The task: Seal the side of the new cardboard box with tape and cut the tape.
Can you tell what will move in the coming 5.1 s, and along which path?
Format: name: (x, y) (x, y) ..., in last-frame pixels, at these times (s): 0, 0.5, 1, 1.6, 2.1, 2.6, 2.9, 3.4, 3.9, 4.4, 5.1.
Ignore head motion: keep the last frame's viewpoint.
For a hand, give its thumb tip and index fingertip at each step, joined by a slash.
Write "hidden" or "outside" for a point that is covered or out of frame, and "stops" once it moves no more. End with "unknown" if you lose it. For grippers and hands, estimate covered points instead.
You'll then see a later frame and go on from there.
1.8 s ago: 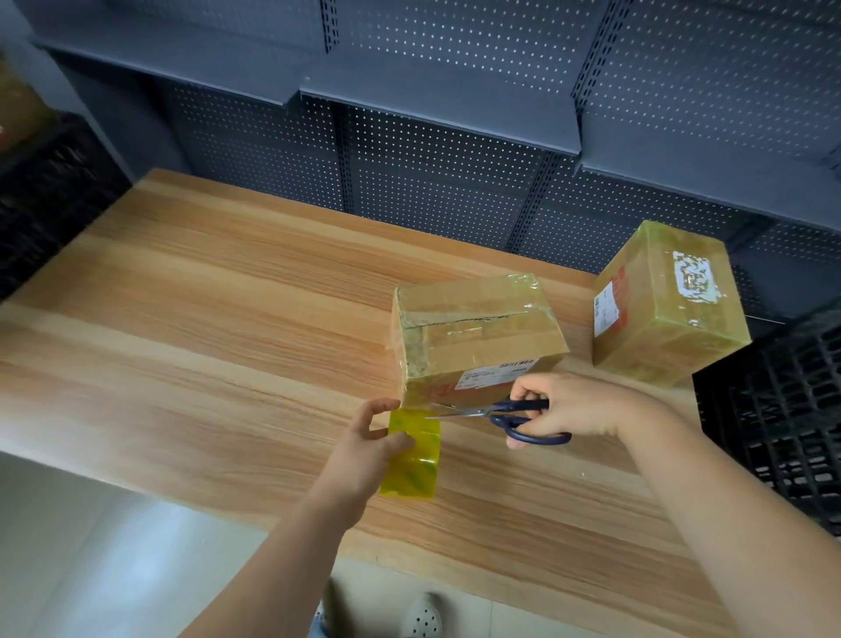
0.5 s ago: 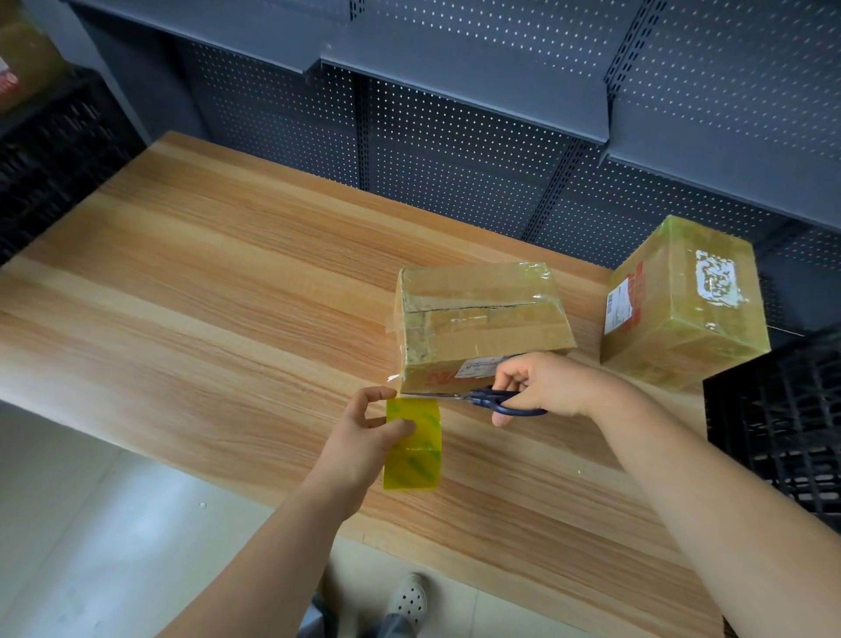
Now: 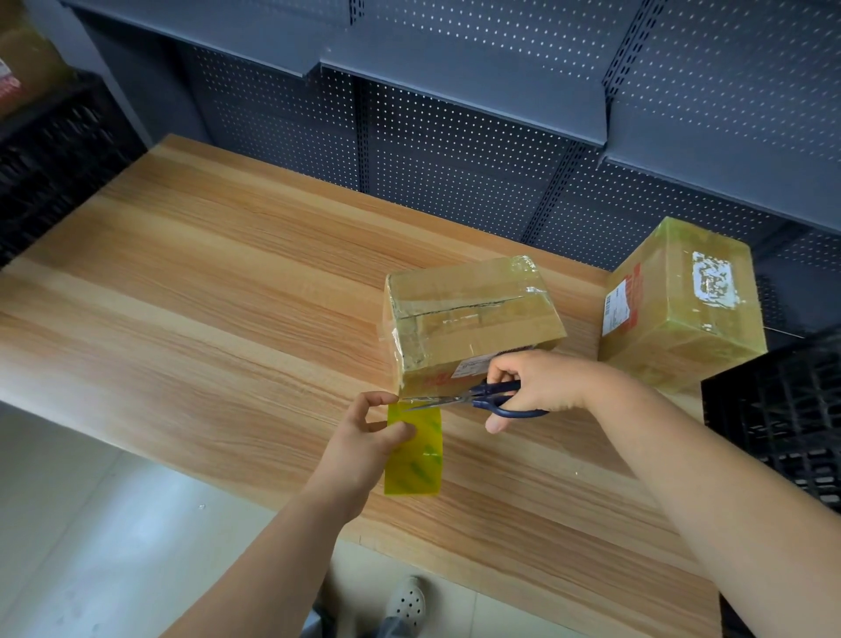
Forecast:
cardboard box with white shipping label: (470, 325) (470, 325) (470, 325) (468, 314) (466, 308) (464, 311) (466, 311) (452, 309) stops
yellow tape roll: (414, 449) (421, 455) (400, 456) (379, 414) (368, 404) (369, 410) (367, 403) (362, 408) (361, 409) (361, 411) (364, 423)
blue-handled scissors: (476, 397) (488, 403) (507, 360) (441, 268) (442, 257) (444, 260) (447, 255) (477, 403) (435, 378) (423, 374) (423, 368)
left hand: (412, 428)/(400, 402) (421, 434)/(412, 407) (401, 442)/(393, 414) (380, 396)/(375, 365) (370, 379)/(368, 356) (374, 378)/(370, 363) (373, 373)/(368, 358) (368, 390)/(365, 365) (369, 390)/(363, 365) (369, 393)/(363, 369) (376, 393)/(360, 371)
right hand: (479, 428)/(488, 394) (491, 429)/(501, 402) (492, 408)/(513, 380) (431, 287)/(469, 277) (437, 277)/(475, 270) (438, 278)/(477, 273) (439, 275)/(478, 274) (467, 439)/(493, 421) (425, 406)/(447, 389) (414, 398)/(437, 387) (423, 401)/(445, 380)

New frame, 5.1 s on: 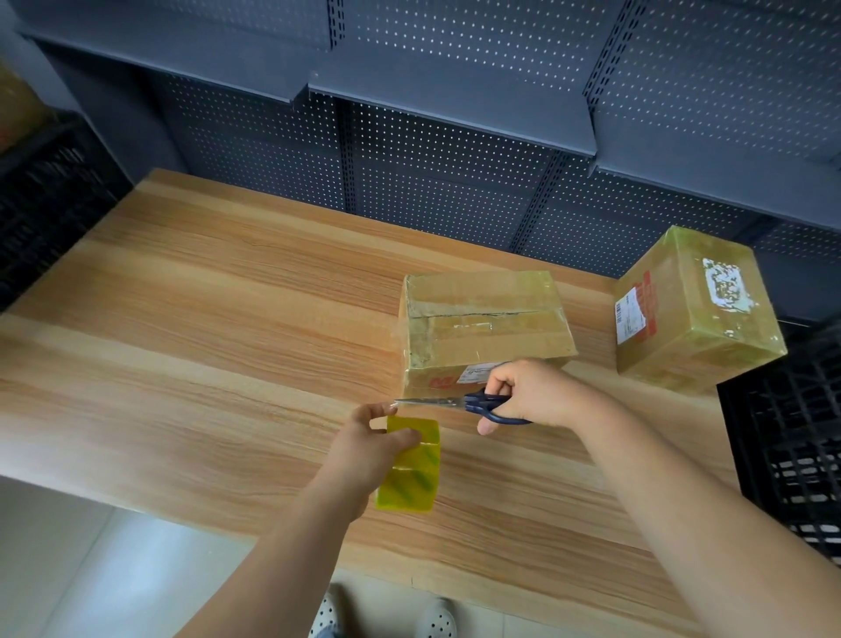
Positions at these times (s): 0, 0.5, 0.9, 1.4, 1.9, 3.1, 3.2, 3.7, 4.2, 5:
yellow tape roll: (410, 463) (418, 465) (421, 469) (430, 486) (461, 526) (797, 591) (723, 512) (662, 478) (558, 467) (558, 467)
blue-handled scissors: (469, 403) (468, 405) (468, 406) (489, 414) (548, 458) (672, 512) stops
left hand: (420, 431)/(398, 408) (421, 435)/(400, 407) (420, 436)/(400, 411) (414, 449)/(398, 421) (414, 480)/(407, 443) (580, 466)/(583, 452) (572, 461)/(575, 444) (569, 507)/(582, 477) (422, 394)/(408, 388) (416, 395)/(412, 398)
right hand: (471, 436)/(487, 410) (468, 439)/(485, 413) (473, 439)/(500, 412) (488, 469)/(508, 422) (554, 476)/(582, 478) (589, 505)/(576, 470) (584, 537)/(588, 484) (646, 469)/(631, 459) (439, 404)/(435, 402) (431, 393)/(427, 393)

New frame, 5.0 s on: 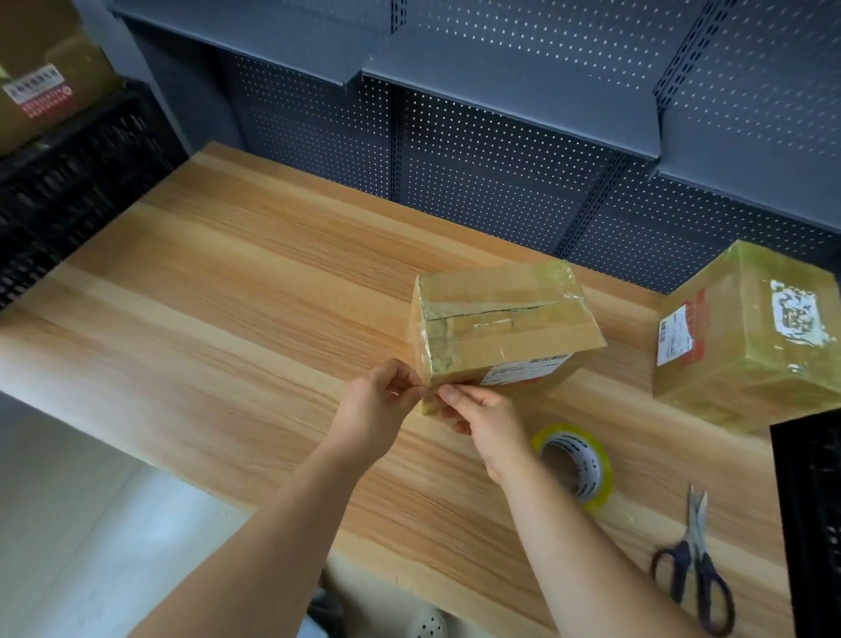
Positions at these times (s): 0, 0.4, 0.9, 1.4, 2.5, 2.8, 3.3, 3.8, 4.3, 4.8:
left hand: (424, 388)/(418, 391) (422, 382)/(416, 383) (418, 377)/(417, 380) (407, 367)/(404, 367) (421, 377)/(403, 360) (440, 343)/(423, 306) (437, 402)/(404, 356) (386, 341)/(389, 343) (407, 362)/(407, 364) (396, 366)/(408, 367)
right hand: (440, 389)/(436, 388) (438, 378)/(451, 403) (430, 377)/(431, 303) (434, 369)/(433, 303) (432, 365)/(435, 301) (445, 355)/(435, 303) (429, 364)/(434, 302) stops

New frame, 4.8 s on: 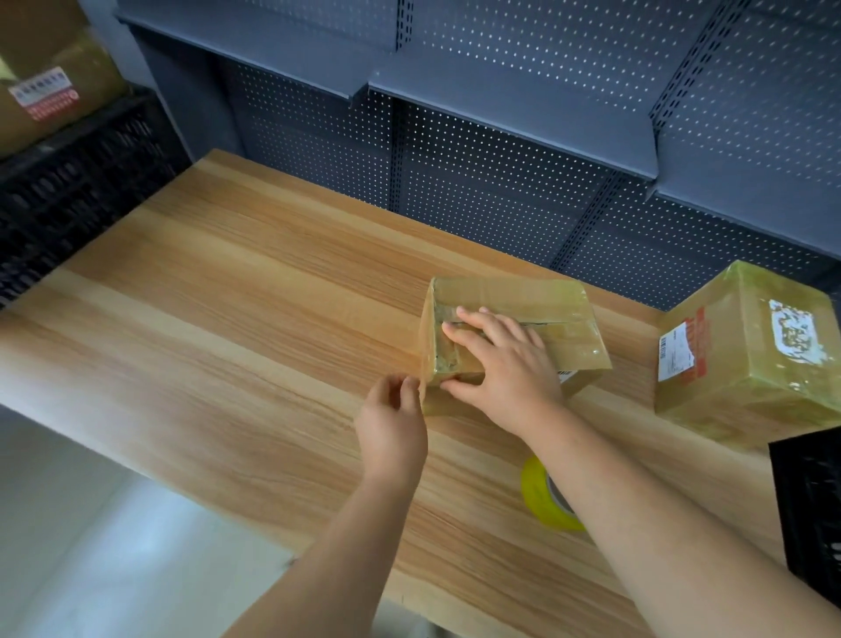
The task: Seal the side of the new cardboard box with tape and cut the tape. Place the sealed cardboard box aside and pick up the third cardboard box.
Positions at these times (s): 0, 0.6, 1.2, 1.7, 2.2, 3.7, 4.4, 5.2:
cardboard box with white shipping label: (513, 342) (515, 339) (515, 342) (478, 327) (479, 313) (646, 314) (666, 322) (666, 322)
left hand: (406, 379)/(418, 381) (442, 374)/(429, 351) (439, 368)/(421, 341) (447, 389)/(402, 306) (445, 348)/(470, 327) (657, 328)/(672, 291) (337, 282)/(337, 230) outside
right hand: (439, 378)/(445, 317) (447, 368)/(451, 306) (456, 371)/(460, 309) (487, 373)/(452, 325) (489, 381)/(489, 401) (684, 407)/(685, 367) (385, 306)/(408, 259) outside

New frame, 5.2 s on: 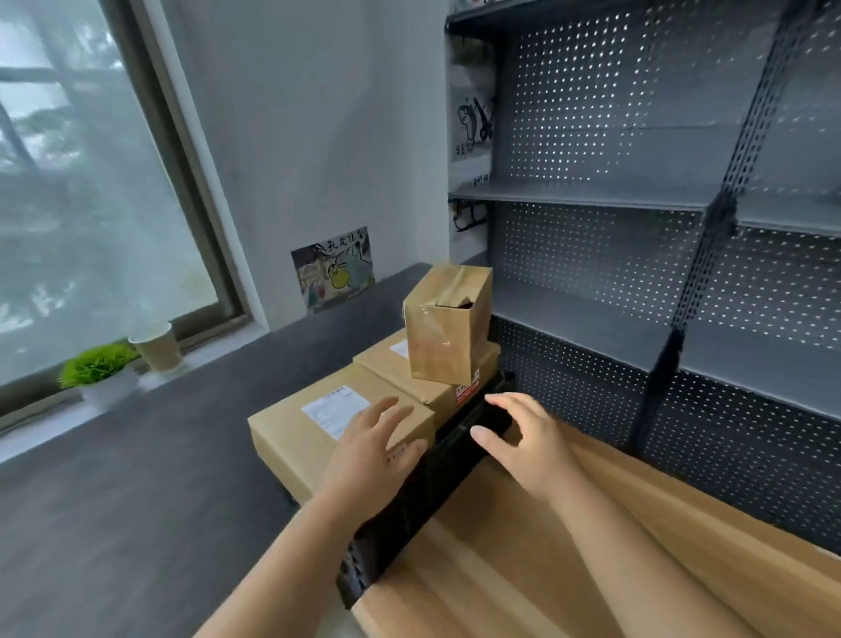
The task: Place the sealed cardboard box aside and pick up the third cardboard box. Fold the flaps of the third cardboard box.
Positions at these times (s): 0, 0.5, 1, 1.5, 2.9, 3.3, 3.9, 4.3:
cardboard box with red MAKEUP print: (449, 322) (449, 322) (499, 353) outside outside outside outside outside
left hand: (423, 439)/(414, 404) (428, 321)/(418, 287) (473, 329)/(482, 320) outside outside outside outside outside
right hand: (476, 427)/(483, 397) (451, 324)/(480, 289) (491, 344)/(508, 315) outside outside outside outside outside

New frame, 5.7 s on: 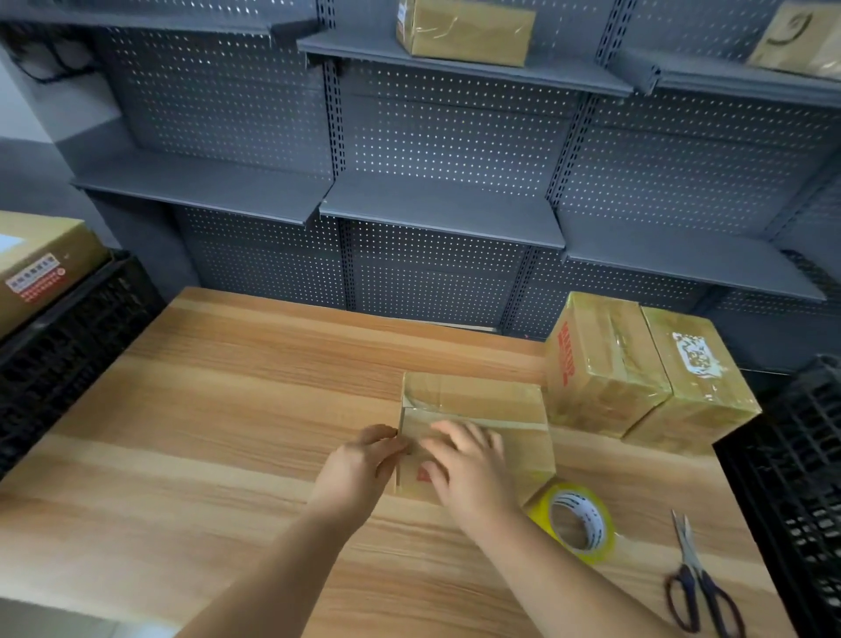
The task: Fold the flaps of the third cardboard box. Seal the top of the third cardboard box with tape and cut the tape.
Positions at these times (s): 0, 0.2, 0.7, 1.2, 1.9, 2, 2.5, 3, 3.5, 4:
yellow tape roll: (572, 524) (572, 524) (572, 524) (572, 524) (566, 518) (567, 519) (543, 530) (433, 561) (403, 559) (433, 533)
left hand: (398, 454)/(412, 441) (394, 457)/(403, 453) (393, 455)/(407, 450) (394, 471)/(410, 454) (584, 552)/(594, 523) (596, 556)/(594, 525) (569, 567)/(542, 559) (439, 560)/(426, 566) (409, 530)/(401, 549) (448, 517)/(436, 513)
right hand: (425, 473)/(419, 445) (428, 477)/(416, 457) (434, 471)/(422, 454) (436, 474)/(427, 451) (659, 594)/(653, 580) (634, 579)/(643, 549) (583, 524)/(583, 518) (461, 528)/(456, 523) (412, 491)/(407, 511) (426, 411)/(425, 413)

